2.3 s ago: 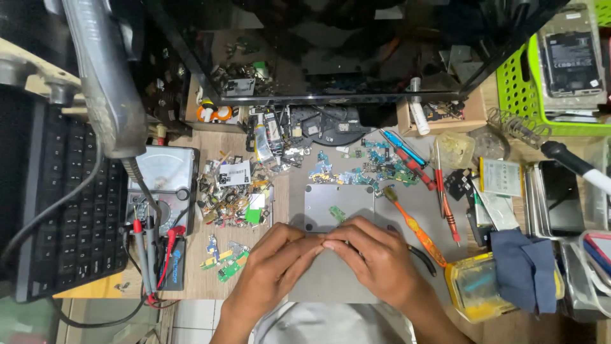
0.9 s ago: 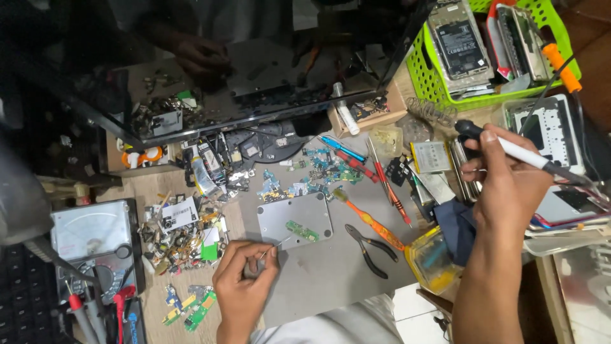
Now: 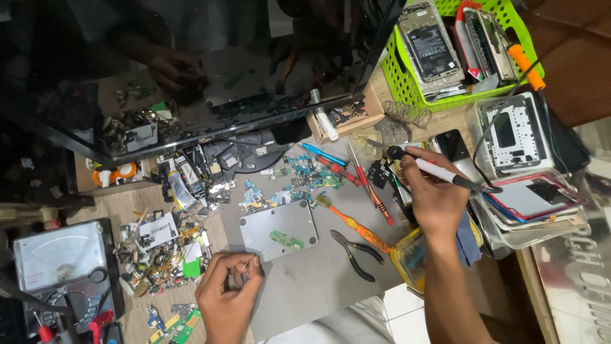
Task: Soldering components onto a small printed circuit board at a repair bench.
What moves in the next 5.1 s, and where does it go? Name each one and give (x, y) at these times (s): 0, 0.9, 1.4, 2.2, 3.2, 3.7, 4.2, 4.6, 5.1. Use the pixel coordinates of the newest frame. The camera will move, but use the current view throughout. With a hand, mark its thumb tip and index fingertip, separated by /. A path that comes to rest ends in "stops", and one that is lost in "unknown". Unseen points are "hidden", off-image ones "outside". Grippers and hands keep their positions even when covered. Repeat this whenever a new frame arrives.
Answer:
white-handled soldering iron: (427, 166) (426, 164) (430, 165) (363, 247) (358, 235) (360, 230) (360, 230) (368, 230) (369, 228)
thin piece of solder wire: (260, 253) (261, 252) (261, 252) (247, 247) (249, 243) (250, 245) (253, 244) (250, 250) (247, 242)
left hand: (251, 262)/(254, 260) (254, 260)/(256, 258) (254, 260)/(256, 257) (275, 260)/(271, 268) (270, 257)/(269, 265) (274, 256)/(270, 268) (274, 257)/(271, 271) (278, 260)/(274, 267) (281, 254)/(278, 258)
right hand: (407, 158)/(408, 150) (410, 158)/(412, 150) (415, 158)/(418, 150) (361, 246)/(364, 236) (356, 229)/(353, 224) (357, 225)/(356, 220) (356, 226)/(353, 220) (365, 229)/(362, 224) (364, 226)/(362, 222)

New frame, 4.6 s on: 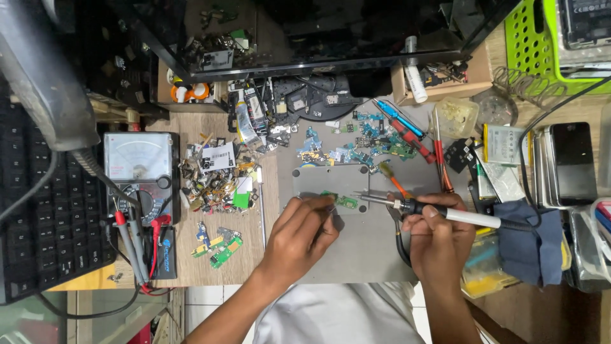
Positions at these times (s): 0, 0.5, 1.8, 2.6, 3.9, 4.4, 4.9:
white-handled soldering iron: (437, 212) (439, 210) (382, 199) (379, 205) (426, 207) (427, 200) (426, 200)
small green circuit board: (341, 200) (343, 195) (328, 212) (328, 212) (330, 187) stops
gray metal plate: (330, 189) (330, 189) (345, 207) (324, 197) (331, 195) stops
thin piece of solder wire: (303, 198) (302, 190) (288, 194) hidden hidden hidden hidden
left hand: (329, 216)/(322, 221) (332, 210)/(329, 214) (300, 206)/(292, 188) (293, 207)/(274, 181) (316, 202)/(323, 195) (324, 194)/(325, 195) (321, 193)/(323, 198)
right hand: (427, 210)/(425, 205) (427, 207)/(427, 202) (350, 237)/(364, 203) (344, 229)/(353, 193) (410, 204)/(410, 193) (408, 197)/(414, 190) (407, 195)/(413, 188)

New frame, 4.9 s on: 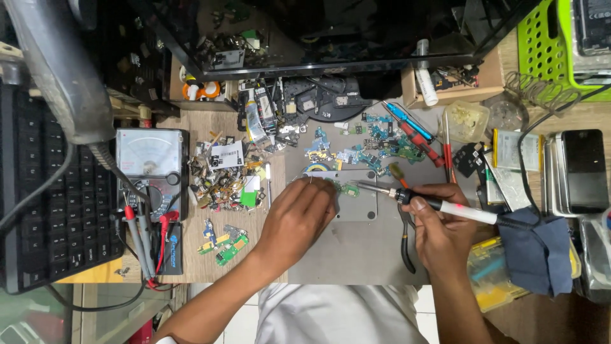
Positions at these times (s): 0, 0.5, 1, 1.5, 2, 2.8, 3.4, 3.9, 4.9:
left hand: (330, 194)/(331, 199) (333, 196)/(334, 203) (334, 196)/(331, 201) (331, 195)/(333, 197) (332, 196)/(332, 201) (332, 196)/(332, 204) (340, 214)/(337, 220) stops
right hand: (415, 198)/(421, 191) (416, 200)/(422, 193) (404, 198)/(411, 193) (401, 198)/(406, 191) (400, 198)/(403, 192) (403, 200)/(407, 193) stops

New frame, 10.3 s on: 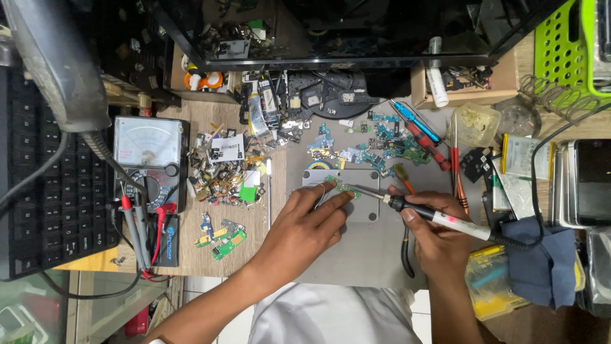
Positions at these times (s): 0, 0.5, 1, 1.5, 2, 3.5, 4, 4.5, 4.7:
white-handled soldering iron: (427, 213) (425, 213) (425, 214) (426, 214) (425, 214) (440, 207) stops
left hand: (339, 221)/(339, 216) (340, 221)/(338, 216) (340, 221)/(338, 217) (342, 221)/(338, 217) (341, 221)/(341, 215) outside unknown
right hand: (405, 209)/(410, 202) (403, 210)/(407, 201) (404, 210)/(407, 200) (405, 210)/(408, 200) (404, 211)/(406, 201) (425, 200)/(430, 195) stops

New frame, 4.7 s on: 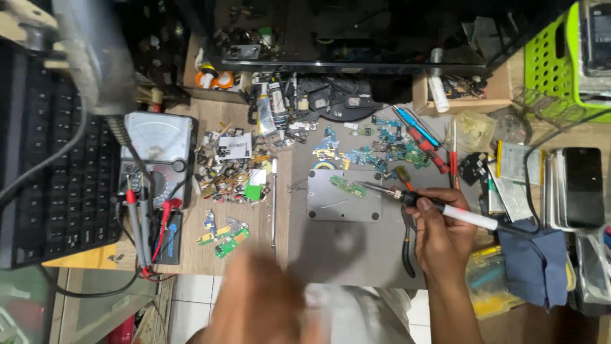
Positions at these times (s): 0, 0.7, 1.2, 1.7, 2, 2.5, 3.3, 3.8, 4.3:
left hand: (296, 286)/(283, 288) (355, 199)/(335, 177) stops
right hand: (423, 200)/(427, 196) (423, 203)/(429, 197) (412, 205)/(421, 197) stops

